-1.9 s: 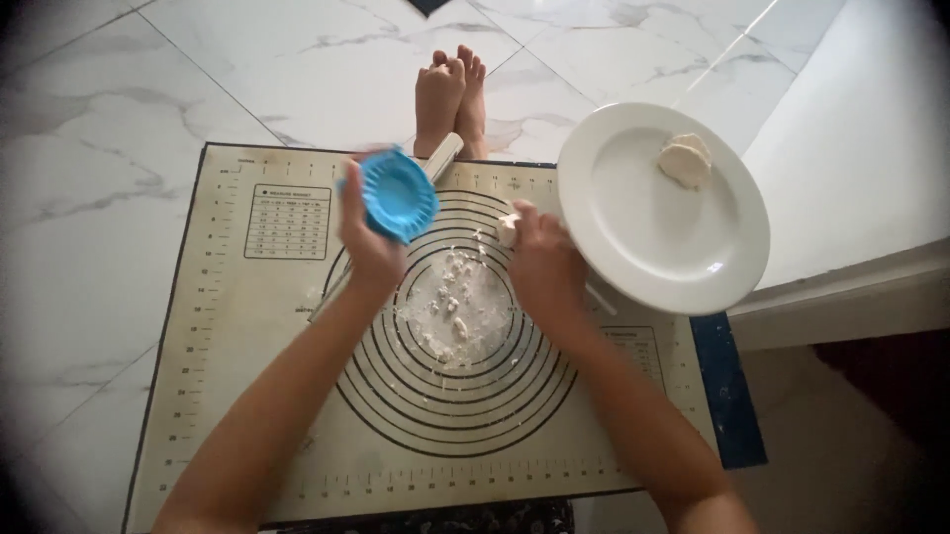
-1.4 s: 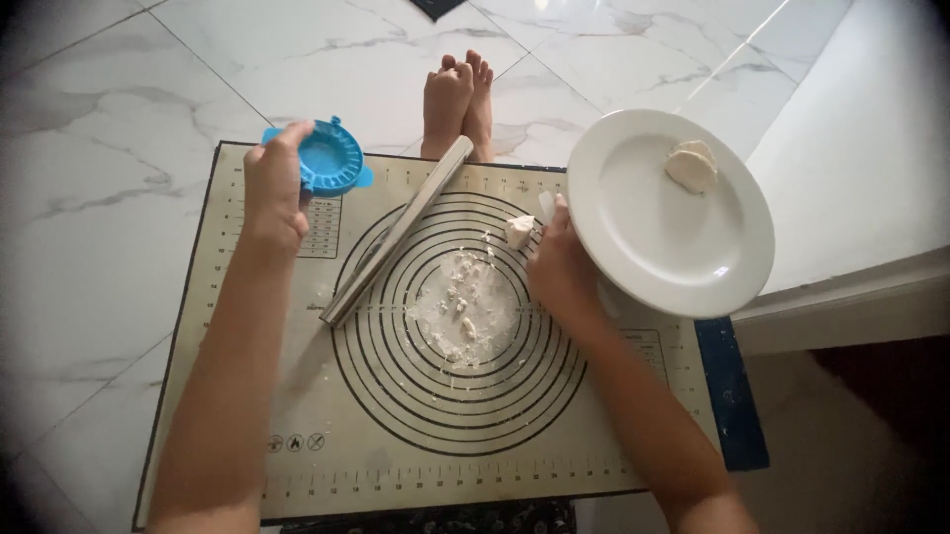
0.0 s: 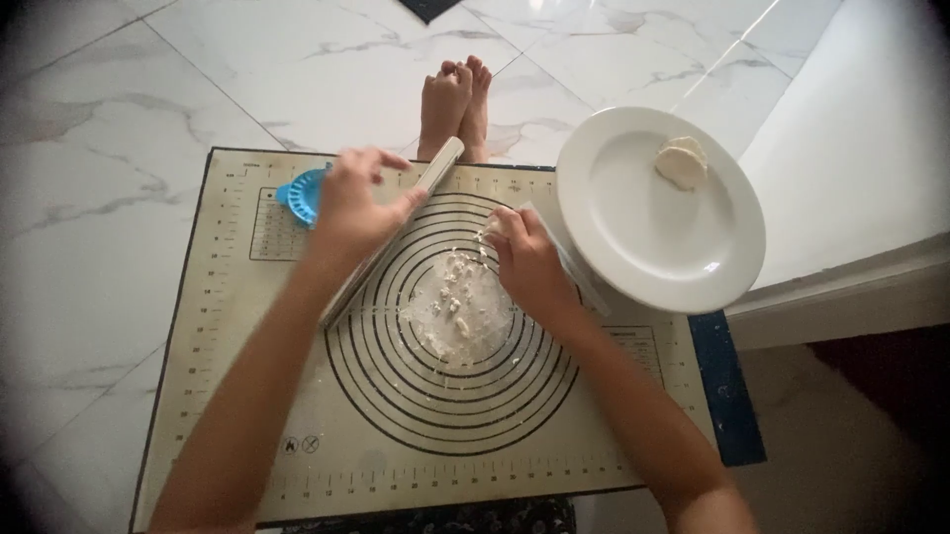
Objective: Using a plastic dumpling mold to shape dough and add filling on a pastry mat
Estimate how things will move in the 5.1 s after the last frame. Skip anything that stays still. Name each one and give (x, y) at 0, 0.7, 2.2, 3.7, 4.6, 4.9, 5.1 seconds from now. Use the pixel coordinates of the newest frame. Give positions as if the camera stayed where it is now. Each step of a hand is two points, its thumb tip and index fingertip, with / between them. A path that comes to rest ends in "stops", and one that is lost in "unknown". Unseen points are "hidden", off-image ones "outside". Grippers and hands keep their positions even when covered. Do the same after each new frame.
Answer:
small lump of dough: (494, 227) (499, 220) (468, 237) (466, 233) (440, 298) (456, 281) (456, 283)
left hand: (418, 191)/(404, 171) (474, 223)/(469, 209) (447, 217)/(456, 196) (426, 200)/(444, 191) stops
right hand: (490, 233)/(493, 213) (493, 224)/(494, 212) (473, 242)/(463, 230) (469, 241)/(470, 224) (446, 304)/(434, 296) (467, 289)/(457, 277) (467, 292)/(457, 279)

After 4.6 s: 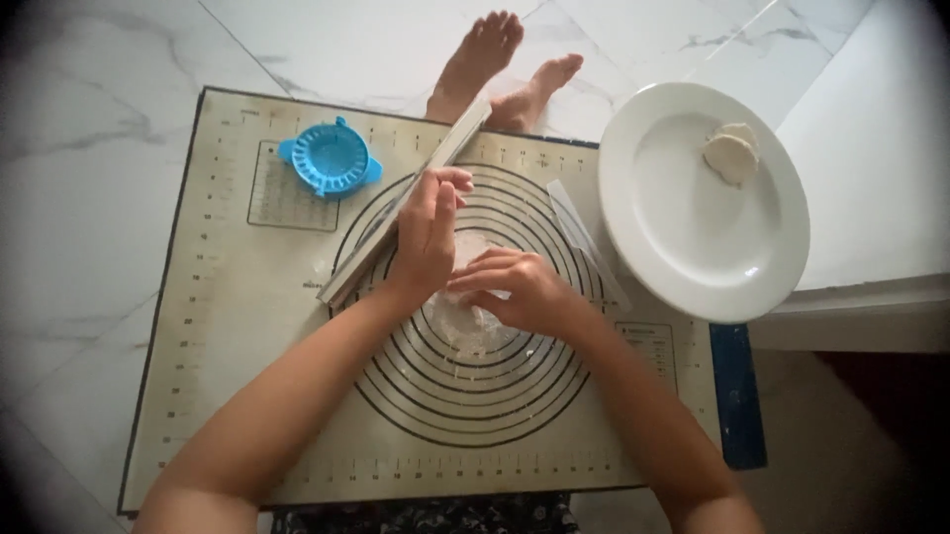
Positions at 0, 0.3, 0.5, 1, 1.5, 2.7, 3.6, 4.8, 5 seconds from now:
small lump of dough: (457, 294) (476, 276) (475, 278) (470, 284) (465, 295) (473, 325) (462, 290) (523, 356) (516, 356)
right hand: (460, 297)/(449, 288) (484, 283)/(475, 269) (483, 286)/(474, 272) (473, 289)/(464, 278) (466, 299)/(458, 290) (485, 333)/(474, 326) (461, 293)/(450, 287) (524, 360)/(522, 358) (519, 357)/(515, 358)

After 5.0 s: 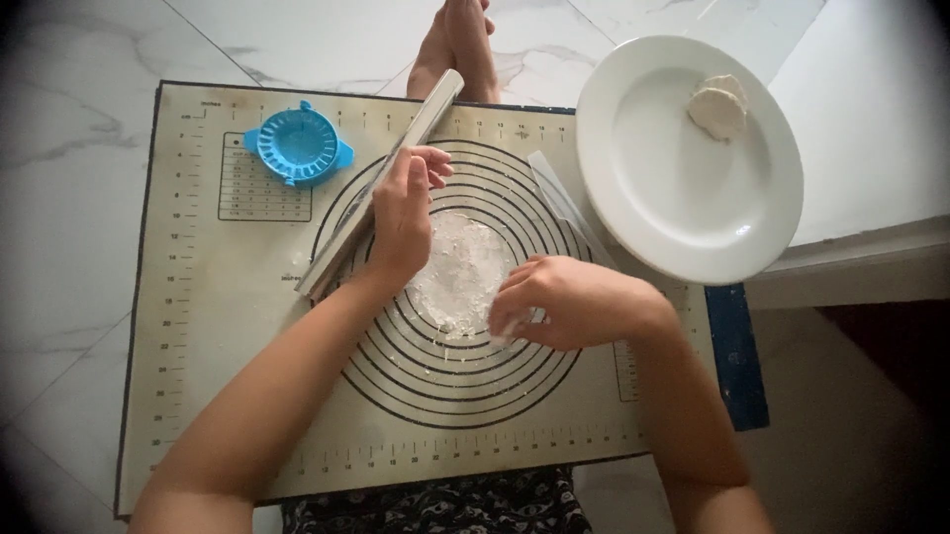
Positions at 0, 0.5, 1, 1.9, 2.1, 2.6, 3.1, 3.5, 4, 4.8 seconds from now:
small lump of dough: (502, 335) (516, 324) (491, 237) (486, 251) (470, 250) (465, 256) (466, 254) (451, 240) (456, 237) (464, 249)
left hand: (416, 158)/(448, 157) (417, 158)/(452, 160) (418, 159)/(452, 157) (428, 164)/(455, 158) (432, 166)/(460, 159) (453, 175)/(468, 162) (444, 274)/(451, 225) (442, 252)/(447, 212) (447, 250)/(445, 212) (453, 265)/(450, 236)
right hand: (505, 336)/(500, 337) (527, 326)/(508, 303) (493, 240)/(488, 225) (489, 264)/(474, 244) (468, 263)/(457, 244) (471, 271)/(451, 232) (474, 257)/(451, 230) (457, 242)/(436, 219) (461, 233)/(444, 220) (469, 267)/(459, 227)

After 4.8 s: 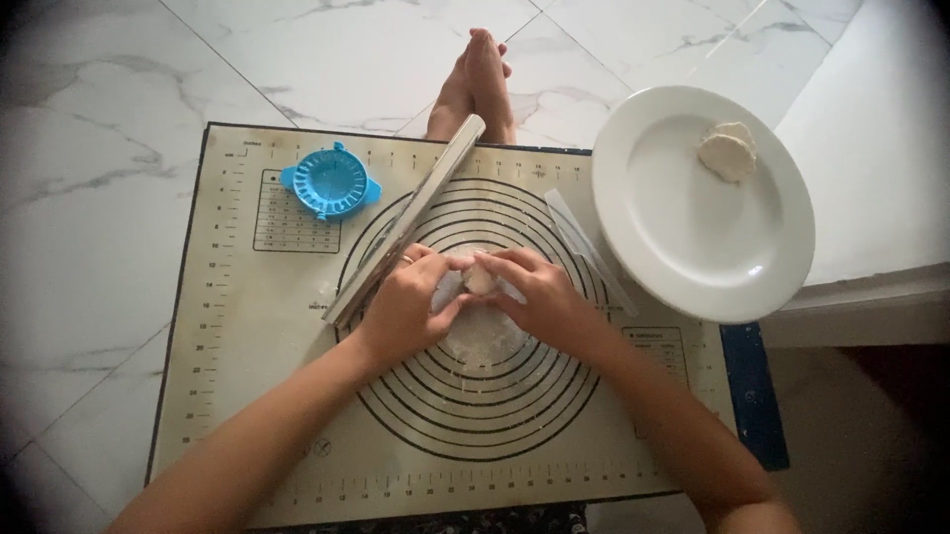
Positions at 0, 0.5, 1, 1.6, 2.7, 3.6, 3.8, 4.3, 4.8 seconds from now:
small lump of dough: (478, 279) (477, 281) (477, 281) (477, 278) (469, 296) stops
left hand: (467, 294)/(465, 266) (467, 282)/(464, 279) (465, 280)/(461, 285) (458, 274)/(462, 278) (461, 314)/(464, 282) (460, 298)/(463, 304) (458, 297)/(460, 302) (459, 289)/(467, 270) (467, 313)/(462, 259)
right hand: (483, 296)/(474, 258) (474, 289)/(466, 265) (481, 286)/(473, 268) (482, 276)/(477, 266) (481, 310)/(468, 283) (482, 292)/(471, 284) (482, 294)/(471, 284) (492, 310)/(468, 278) (486, 318)/(466, 275)

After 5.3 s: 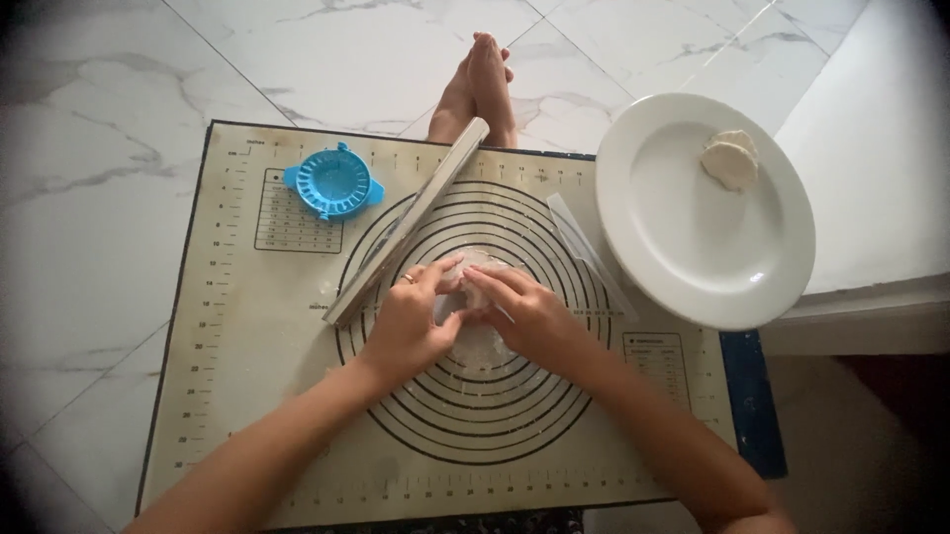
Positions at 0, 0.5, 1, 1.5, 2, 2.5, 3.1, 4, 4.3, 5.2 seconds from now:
left hand: (464, 313)/(460, 262) (456, 307)/(462, 260) (452, 301)/(460, 261) (462, 297)/(460, 264) (464, 317)/(465, 277) (463, 309)/(469, 288) (468, 297)/(468, 297) (466, 294)/(466, 304) (465, 293)/(464, 304) (462, 300)/(467, 289)
right hand: (475, 311)/(461, 275) (472, 298)/(456, 273) (477, 286)/(460, 273) (475, 287)/(462, 275) (488, 312)/(476, 278) (481, 313)/(469, 289) (480, 305)/(472, 290) (487, 301)/(480, 295) (485, 299)/(481, 299) (483, 306)/(472, 283)

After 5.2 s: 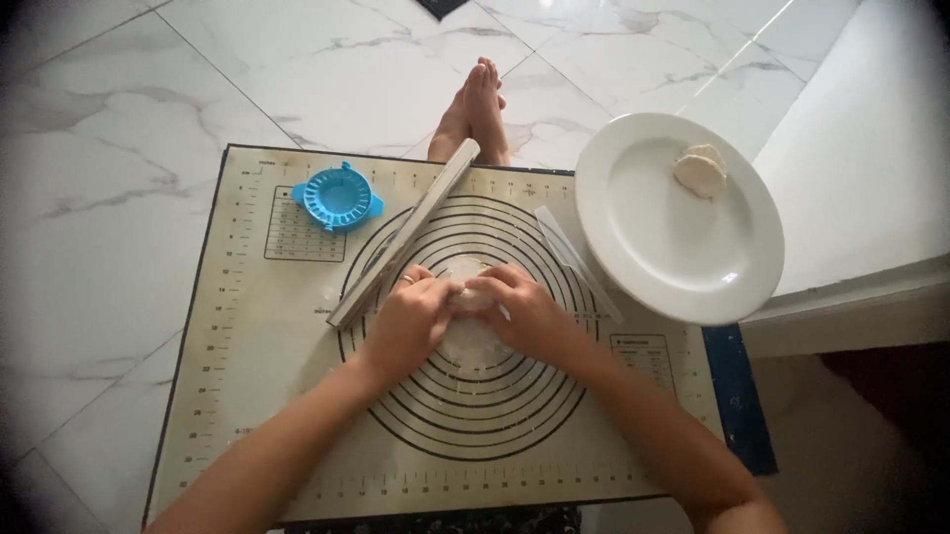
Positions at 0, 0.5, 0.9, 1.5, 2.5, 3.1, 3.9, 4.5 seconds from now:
left hand: (454, 302)/(458, 292) (454, 302)/(455, 293) (455, 297)/(454, 296) (452, 298)/(457, 284) (447, 316)/(462, 267) (446, 301)/(458, 264) (451, 292)/(459, 269) (455, 316)/(463, 274)

